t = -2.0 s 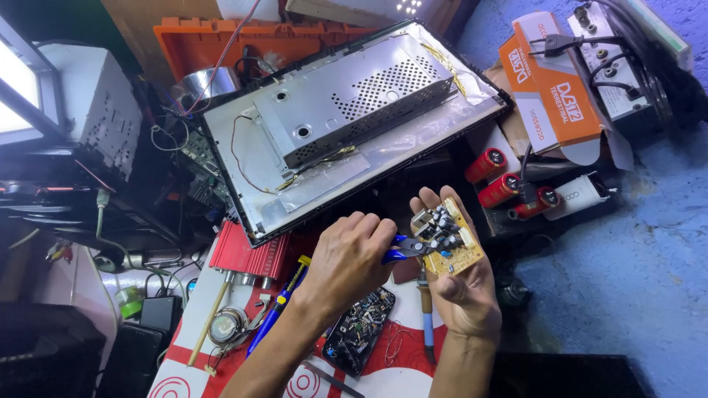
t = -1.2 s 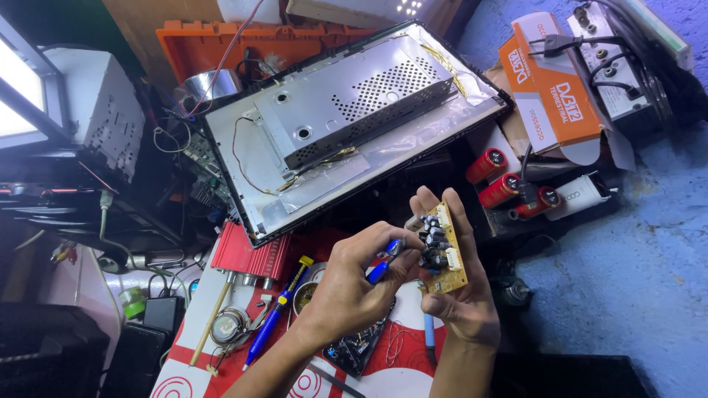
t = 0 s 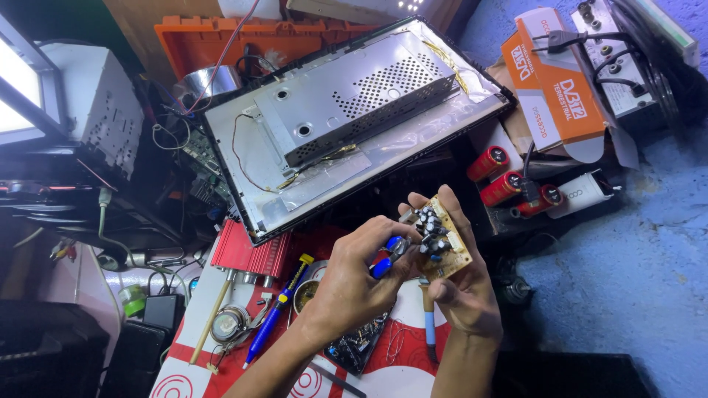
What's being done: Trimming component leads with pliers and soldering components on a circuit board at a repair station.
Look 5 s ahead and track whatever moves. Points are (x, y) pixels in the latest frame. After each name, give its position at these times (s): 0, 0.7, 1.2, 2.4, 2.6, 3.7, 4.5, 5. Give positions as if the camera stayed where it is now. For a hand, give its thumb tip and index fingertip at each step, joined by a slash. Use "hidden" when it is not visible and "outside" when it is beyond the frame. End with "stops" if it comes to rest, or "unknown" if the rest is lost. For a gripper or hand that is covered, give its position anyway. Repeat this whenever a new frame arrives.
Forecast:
blue-handled cutting pliers: (389, 255) (399, 253) (398, 256) (391, 261) (385, 267) (413, 280) (418, 293) (415, 290)
left hand: (418, 252)/(419, 241) (401, 269)/(379, 231) (399, 274)/(380, 244) (381, 276)/(369, 259) (373, 279)/(364, 268) (408, 250)/(409, 227) (402, 252)/(416, 240) (397, 253)/(413, 236)
right hand: (439, 288)/(446, 192) (488, 254)/(435, 190) (483, 261)/(434, 191) (471, 262)/(426, 200) (473, 268)/(419, 206) (473, 262)/(428, 209) (461, 272)/(427, 212) (458, 286)/(429, 216)

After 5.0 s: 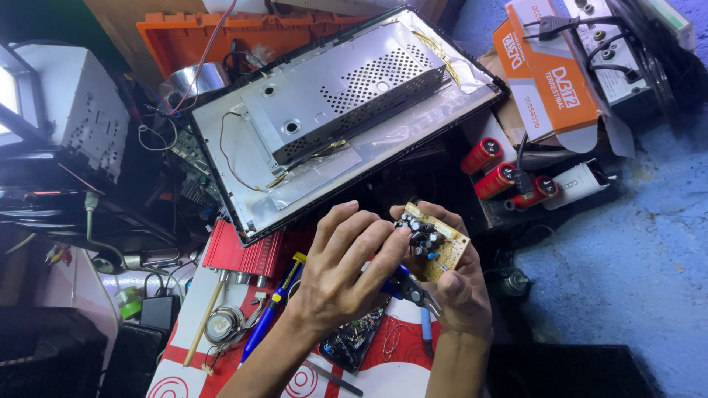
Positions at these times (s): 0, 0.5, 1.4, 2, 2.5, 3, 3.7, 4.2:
small yellow and green circuit board: (431, 240) (425, 245) (416, 253) (428, 228) (433, 228) (428, 218) (425, 221) (423, 219)
blue-handled cutting pliers: (407, 287) (404, 296) (394, 304) (368, 238) (376, 237) (370, 242) (373, 253) (370, 252)
left hand: (387, 250)/(404, 232) (383, 259)/(402, 240) (375, 276)/(397, 251) (381, 229)/(396, 225) (402, 230)/(404, 235) (402, 236)/(405, 231) (397, 241)/(402, 240) (398, 241)/(399, 243)
right hand: (450, 282)/(422, 211) (440, 283)/(415, 211) (451, 279)/(403, 220) (401, 268)/(435, 225) (412, 259)/(439, 225) (450, 253)/(434, 221) (453, 249)/(437, 229) (449, 250)/(428, 223)

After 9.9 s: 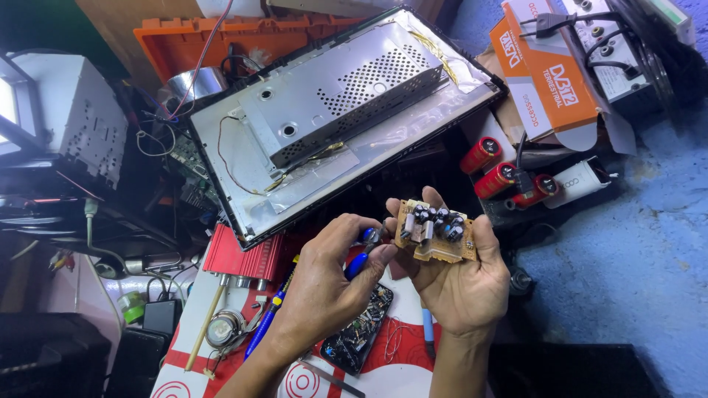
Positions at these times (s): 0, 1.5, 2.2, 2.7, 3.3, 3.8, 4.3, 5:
small yellow and green circuit board: (435, 232) (442, 240) (445, 243) (445, 247) (440, 248) (409, 221) stops
blue-handled cutting pliers: (364, 250) (366, 248) (367, 251) (368, 253) (374, 258) (358, 225) stops
left hand: (388, 248)/(383, 235) (390, 245)/(383, 228) (396, 247)/(400, 227) (397, 249)/(400, 229) (405, 253)/(393, 238) (383, 231)/(386, 242) (383, 228)/(389, 240) (383, 231)/(388, 233)
right hand: (481, 219)/(425, 193) (500, 228)/(435, 192) (522, 240)/(435, 212) (517, 258)/(437, 212) (491, 287)/(427, 211) (410, 250)/(433, 192) (405, 250)/(425, 192) (404, 249)/(424, 196)

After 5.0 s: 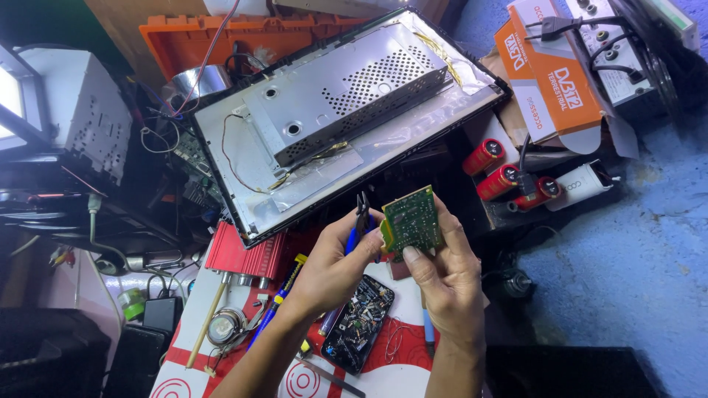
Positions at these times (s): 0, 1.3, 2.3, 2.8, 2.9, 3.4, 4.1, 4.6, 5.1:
small yellow and green circuit board: (412, 222) (470, 261) (434, 252) (433, 245) (429, 234) (426, 242) (434, 242) (435, 252) (432, 252)
blue-handled cutting pliers: (358, 227) (347, 294) (368, 334) stops
left hand: (386, 232)/(391, 234) (388, 322)/(378, 308) (404, 270)/(388, 244) (425, 280)/(415, 237) (413, 263)/(417, 225) (397, 249)/(416, 228) (414, 267)/(417, 228) (446, 332)/(423, 237) (450, 339)/(416, 242)
right hand: (407, 251)/(427, 197) (516, 277)/(458, 188) (489, 249)/(426, 210) (443, 255)/(431, 198) (434, 244)/(441, 198) (431, 250)/(438, 212) (441, 251)/(449, 196) (437, 247)/(408, 207) (433, 258)/(444, 195)

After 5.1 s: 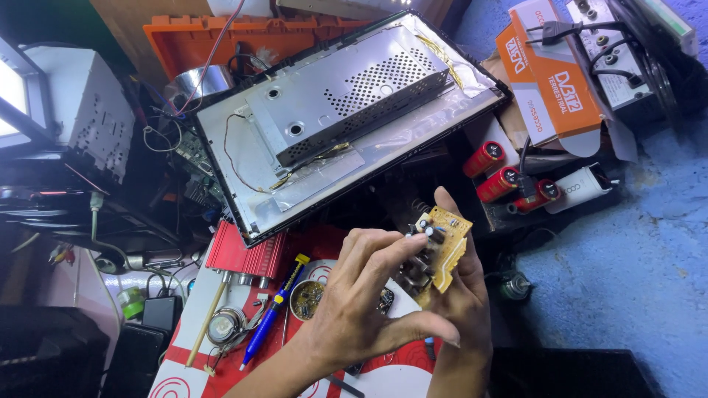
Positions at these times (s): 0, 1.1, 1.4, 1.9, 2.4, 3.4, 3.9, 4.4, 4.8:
small yellow and green circuit board: (435, 252) (404, 246) (402, 248) (383, 248) (366, 232) (372, 228) (370, 230) (367, 228) (363, 230)
blue-handled soldering iron: (428, 343) (428, 343) (428, 343) (428, 343) (431, 311) (432, 289) (438, 299) (462, 314) (471, 301)
left hand: (453, 338)/(419, 241) (389, 244)/(403, 233) (373, 226)/(397, 234) (360, 212)/(387, 231) (355, 203)/(362, 213) (361, 199)/(377, 199) (355, 199)/(378, 198) (351, 197)/(374, 195) (349, 199)/(372, 199)
right hand: (435, 258)/(446, 196) (430, 250)/(437, 234) (425, 252)/(430, 246) (406, 254)/(417, 248) (403, 253)/(417, 242) (449, 332)/(418, 323) (469, 339)/(449, 332) (515, 359)/(488, 339) (502, 340)/(498, 340)

